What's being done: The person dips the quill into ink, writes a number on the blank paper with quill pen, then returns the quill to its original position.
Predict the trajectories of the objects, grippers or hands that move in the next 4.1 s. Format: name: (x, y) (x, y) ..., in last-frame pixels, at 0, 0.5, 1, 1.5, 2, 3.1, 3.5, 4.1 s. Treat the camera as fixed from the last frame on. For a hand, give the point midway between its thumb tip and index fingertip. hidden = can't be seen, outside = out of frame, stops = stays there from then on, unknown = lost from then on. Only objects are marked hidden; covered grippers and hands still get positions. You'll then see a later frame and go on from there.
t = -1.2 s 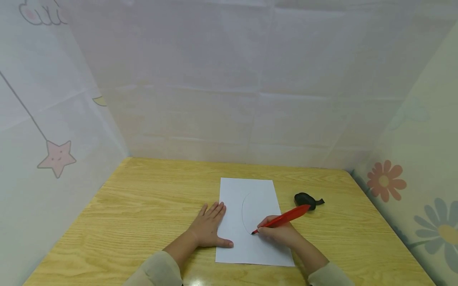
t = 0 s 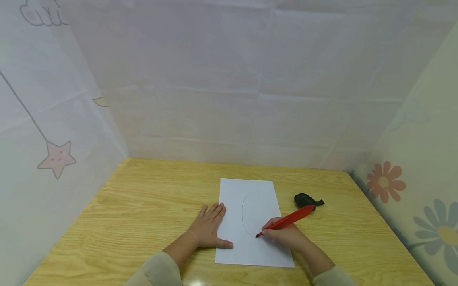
red feather quill pen: (286, 221) (288, 221) (291, 220) (292, 219) (294, 219) (295, 215) stops
right hand: (267, 233) (269, 233) (272, 232) (274, 231) (275, 230) (277, 225) (277, 223) (277, 220)

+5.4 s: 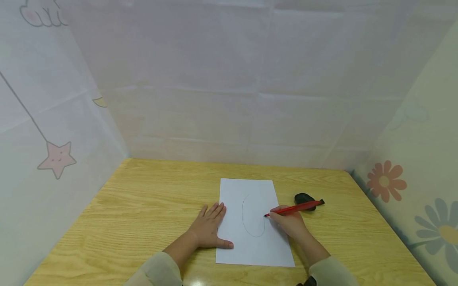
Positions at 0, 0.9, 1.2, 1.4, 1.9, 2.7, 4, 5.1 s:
red feather quill pen: (294, 209) (290, 207) (289, 207) (288, 206) (285, 204) (281, 202) (274, 201) (268, 201)
right hand: (276, 215) (275, 212) (274, 211) (273, 211) (271, 209) (267, 209) (262, 207) (256, 208)

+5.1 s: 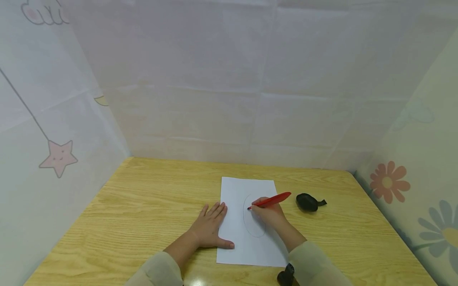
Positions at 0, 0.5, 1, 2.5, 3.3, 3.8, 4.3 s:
red feather quill pen: (270, 201) (268, 201) (267, 202) (280, 200) (296, 200) (309, 203) (320, 206)
right hand: (258, 208) (256, 209) (255, 209) (265, 201) (280, 199) (293, 197) (304, 198)

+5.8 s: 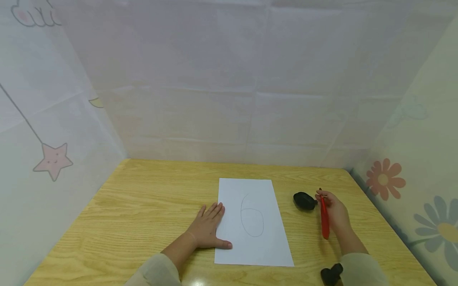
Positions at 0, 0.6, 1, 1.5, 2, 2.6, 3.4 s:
red feather quill pen: (324, 214) (321, 217) (331, 224) (332, 228) (324, 210) (322, 209) (325, 223)
right hand: (320, 197) (325, 197) (326, 199) (329, 201) (327, 206) (326, 208) (332, 205)

